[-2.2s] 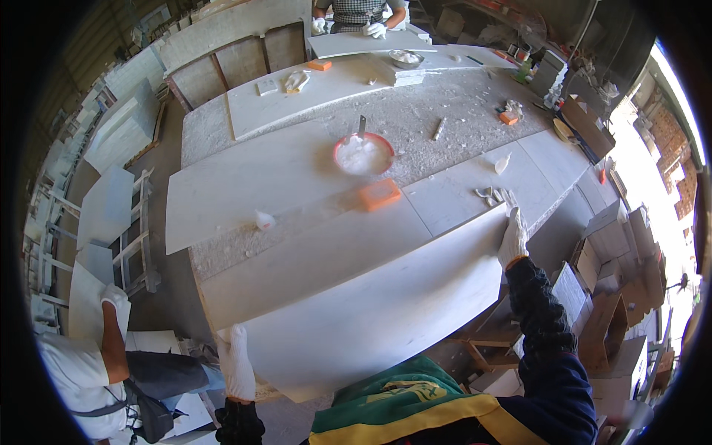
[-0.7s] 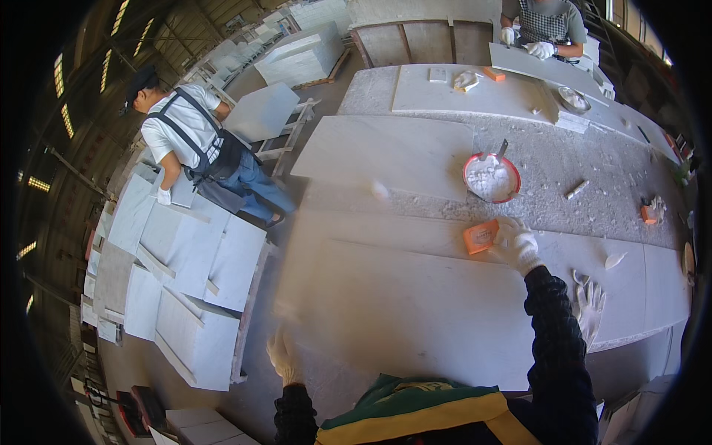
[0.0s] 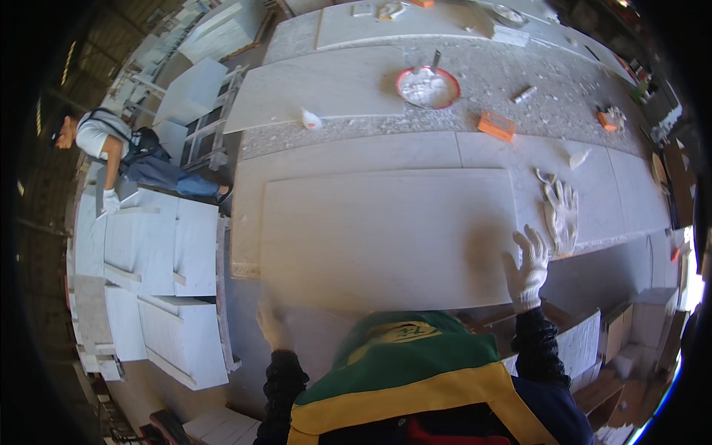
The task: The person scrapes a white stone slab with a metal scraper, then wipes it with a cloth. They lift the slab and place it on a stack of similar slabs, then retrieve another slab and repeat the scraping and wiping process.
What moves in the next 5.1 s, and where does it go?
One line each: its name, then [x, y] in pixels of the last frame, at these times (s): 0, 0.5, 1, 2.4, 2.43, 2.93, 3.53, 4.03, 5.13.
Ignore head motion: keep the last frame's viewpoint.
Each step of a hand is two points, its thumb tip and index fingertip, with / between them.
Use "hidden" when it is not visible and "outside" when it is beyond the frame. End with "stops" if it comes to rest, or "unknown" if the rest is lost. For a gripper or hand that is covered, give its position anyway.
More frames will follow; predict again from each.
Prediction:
white marble slab: [387, 237] [395, 234] [395, 222] stops
loose white wiping glove: [561, 214] [561, 214] [561, 214] [411, 165] [389, 165] [280, 264] [513, 236] [429, 166] [574, 199]
left hand: [265, 303]/[265, 297] [277, 290]/[291, 288] [282, 286]/[291, 299] [294, 278]/[270, 264] [294, 279]/[270, 264] [282, 295]/[293, 281] [289, 298]/[303, 288] [298, 338]/[299, 327] [295, 313]/[300, 306]
right hand: [507, 254]/[520, 236] [482, 293]/[476, 296] [553, 242]/[564, 236] [391, 188]/[394, 155] [364, 192]/[365, 159] [272, 295]/[256, 276] [480, 234]/[484, 207] [390, 180]/[394, 153] [588, 186]/[596, 177]

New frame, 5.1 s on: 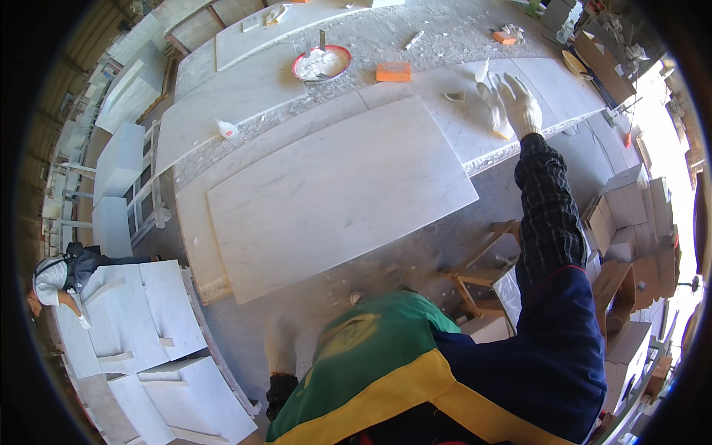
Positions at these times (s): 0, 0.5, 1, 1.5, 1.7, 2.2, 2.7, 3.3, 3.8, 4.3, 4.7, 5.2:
white marble slab: [339, 195] [339, 195] [339, 195] [339, 195] [339, 195] [339, 195] [344, 210] [340, 205] [347, 204] [340, 213] [344, 250] [286, 394]
left hand: [276, 318]/[280, 311] [289, 331]/[298, 328] [287, 342]/[299, 339] [286, 345]/[293, 341] [279, 336]/[287, 330] [250, 297]/[262, 285] [255, 301]/[263, 291] [269, 301]/[278, 293] [202, 294]/[207, 282] [198, 203]/[215, 207] [205, 292]/[215, 294] outside
right hand: [499, 88]/[504, 79] [434, 233]/[447, 202] [329, 286]/[319, 250] [272, 313]/[248, 293] [320, 272]/[308, 245] [459, 201]/[445, 206] [418, 234]/[417, 229] [429, 230]/[423, 227] [427, 232]/[423, 232] [464, 223]/[457, 221] [486, 212]/[467, 218] [318, 265]/[313, 285]

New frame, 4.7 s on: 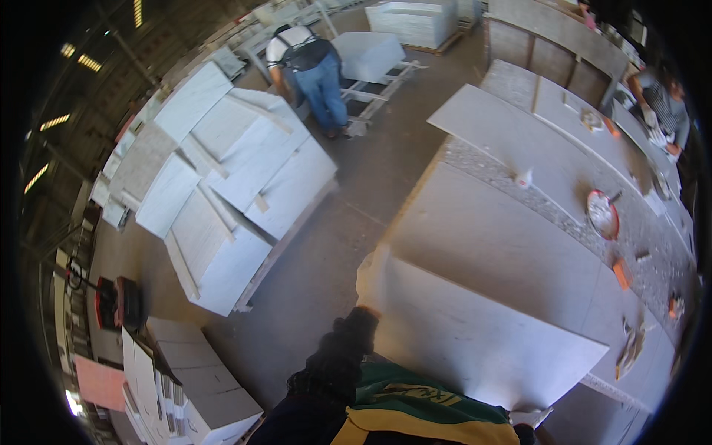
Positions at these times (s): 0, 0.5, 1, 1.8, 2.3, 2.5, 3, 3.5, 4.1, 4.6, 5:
white marble slab: [478, 334] [310, 356] [229, 315] [188, 270] [190, 252] [192, 250] [194, 251] [191, 250] [190, 252] [191, 253] [181, 226]
left hand: [379, 248]/[373, 251] [188, 348]/[203, 352] [171, 359]/[168, 360] [146, 309]/[146, 310] [147, 292]/[148, 300] [151, 291]/[151, 302] [156, 291]/[156, 304] [156, 290]/[156, 304] [158, 294]/[162, 296] [161, 297]/[167, 295] [154, 263]/[157, 261]
right hand: [553, 404]/[539, 394] [451, 320]/[430, 326] [275, 239]/[269, 249] [211, 218]/[208, 227] [212, 204]/[209, 210] [213, 204]/[210, 210] [212, 207]/[210, 212] [206, 213]/[205, 217] [188, 234]/[194, 238] [192, 233]/[195, 234] [186, 209]/[188, 206]

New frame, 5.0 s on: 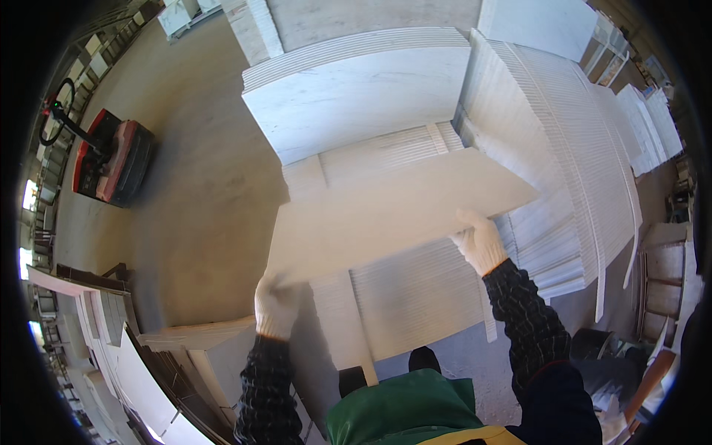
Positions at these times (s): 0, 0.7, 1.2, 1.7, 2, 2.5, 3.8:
white marble slab: [389, 211] [380, 161] [358, 127] [371, 100] stops
white marble slab: [581, 265] [581, 265] [581, 265] [581, 265] [581, 265] [581, 265] [597, 257]
left hand: [273, 272]/[280, 263] [278, 196]/[285, 192] [240, 142]/[260, 151] [362, 346]/[356, 342] [418, 373]/[411, 364] [400, 390]/[398, 379] [528, 299]/[516, 284]
right hand: [459, 219]/[456, 205] [444, 147]/[440, 142] [426, 88]/[418, 100] [432, 262]/[423, 254] [486, 360]/[482, 362] [485, 380]/[486, 384] [622, 218]/[621, 216]

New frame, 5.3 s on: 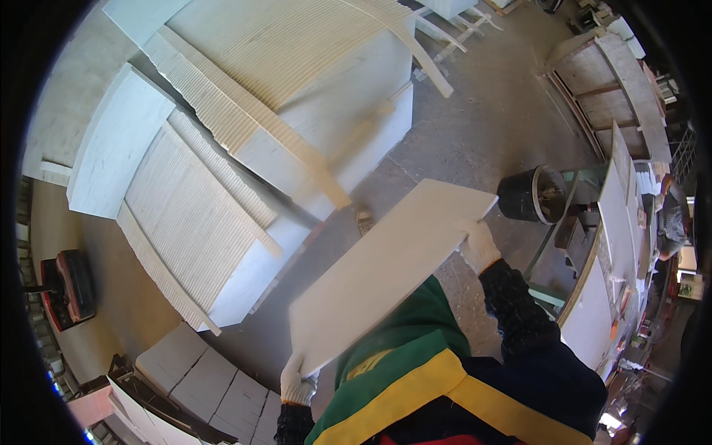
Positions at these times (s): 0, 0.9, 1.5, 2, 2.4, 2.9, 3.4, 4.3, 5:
white marble slab: [384, 267] [303, 332] [286, 304] [289, 301] [282, 300] [274, 294] [268, 291] [259, 274] [259, 274]
left hand: [296, 354]/[303, 349] [255, 400]/[261, 398] [242, 359]/[249, 356] [243, 354]/[247, 351] [221, 346]/[227, 346] [208, 337]/[215, 333] [208, 341]/[216, 339] [221, 340]/[224, 332] [202, 327]/[202, 320]
right hand: [457, 225]/[450, 217] [337, 305]/[337, 302] [321, 270]/[324, 261] [317, 265]/[322, 255] [308, 256]/[311, 252] [299, 253]/[305, 253] [291, 241]/[306, 237] [313, 309]/[322, 299] [424, 374]/[420, 373]

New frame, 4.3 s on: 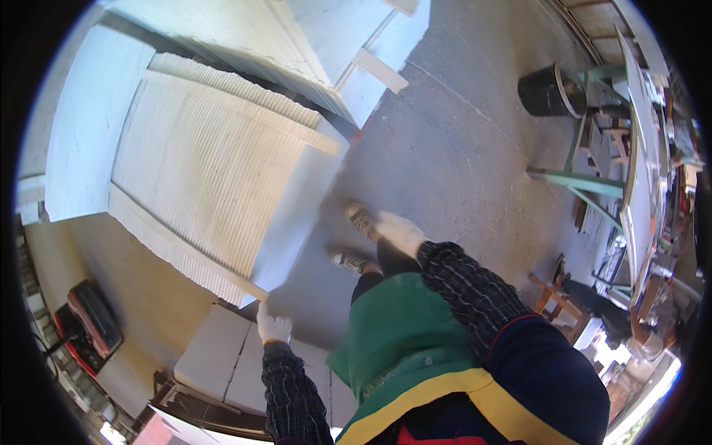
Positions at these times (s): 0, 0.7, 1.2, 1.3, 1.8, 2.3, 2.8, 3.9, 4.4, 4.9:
left hand: [267, 308]/[268, 297] [244, 295]/[241, 288] [374, 281]/[364, 277] [372, 262]/[363, 259] [482, 125]/[472, 122] [457, 90]/[455, 91] [471, 27]/[465, 28] [444, 5]/[442, 9] outside outside
right hand: [380, 229]/[383, 217] [505, 281]/[500, 281] [547, 205]/[541, 202] [545, 194]/[536, 189] [562, 199]/[557, 195] [546, 133]/[541, 127] [538, 1]/[527, 0] outside outside outside

